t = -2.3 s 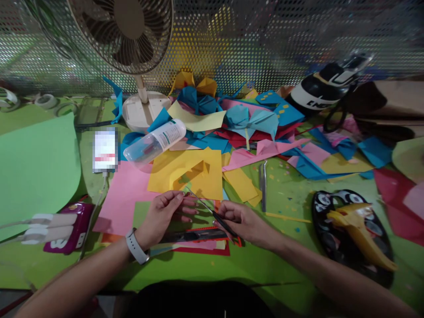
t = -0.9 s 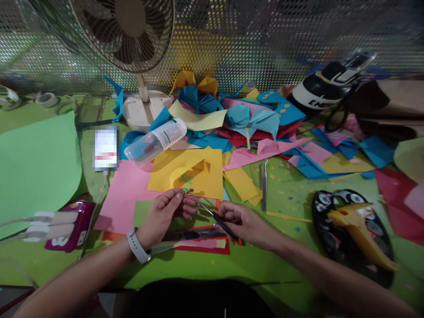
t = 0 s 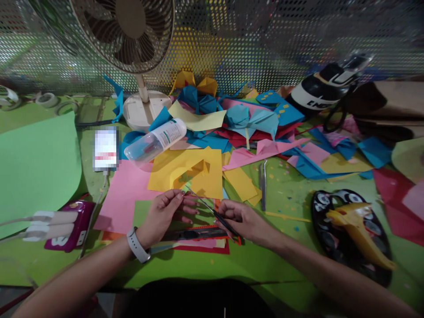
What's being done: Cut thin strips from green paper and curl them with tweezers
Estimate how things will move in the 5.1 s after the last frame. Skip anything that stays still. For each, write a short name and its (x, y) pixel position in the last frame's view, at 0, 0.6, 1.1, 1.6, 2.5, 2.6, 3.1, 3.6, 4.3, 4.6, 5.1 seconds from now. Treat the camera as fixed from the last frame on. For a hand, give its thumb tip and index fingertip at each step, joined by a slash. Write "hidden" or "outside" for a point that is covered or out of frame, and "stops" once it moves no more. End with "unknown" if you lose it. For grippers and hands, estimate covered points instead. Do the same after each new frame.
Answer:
black-handled scissors: (217, 214) (217, 214) (217, 214) (244, 187) (257, 191) stops
notched yellow paper piece: (191, 172) (191, 172) (191, 172) (191, 172) (197, 168) (191, 164) (216, 203) (208, 201) (215, 210) (210, 206) (198, 208)
left hand: (187, 194)/(191, 197) (187, 194)/(192, 197) (187, 194)/(192, 197) (188, 195)/(191, 198) (186, 176)/(178, 166) (176, 172)/(170, 174) (185, 202)/(203, 197) (200, 216)/(200, 199) (184, 202)/(183, 184) (193, 215)/(189, 189) (184, 214)/(181, 198)
right hand: (211, 221)/(222, 221) (212, 221)/(222, 222) (212, 218)/(221, 220) (242, 195)/(247, 199) (279, 192)/(283, 201) (271, 191)/(275, 200) (240, 197)/(225, 195) (218, 200)/(217, 198) (229, 212)/(224, 207) (221, 214)/(215, 206) (233, 231)/(228, 230)

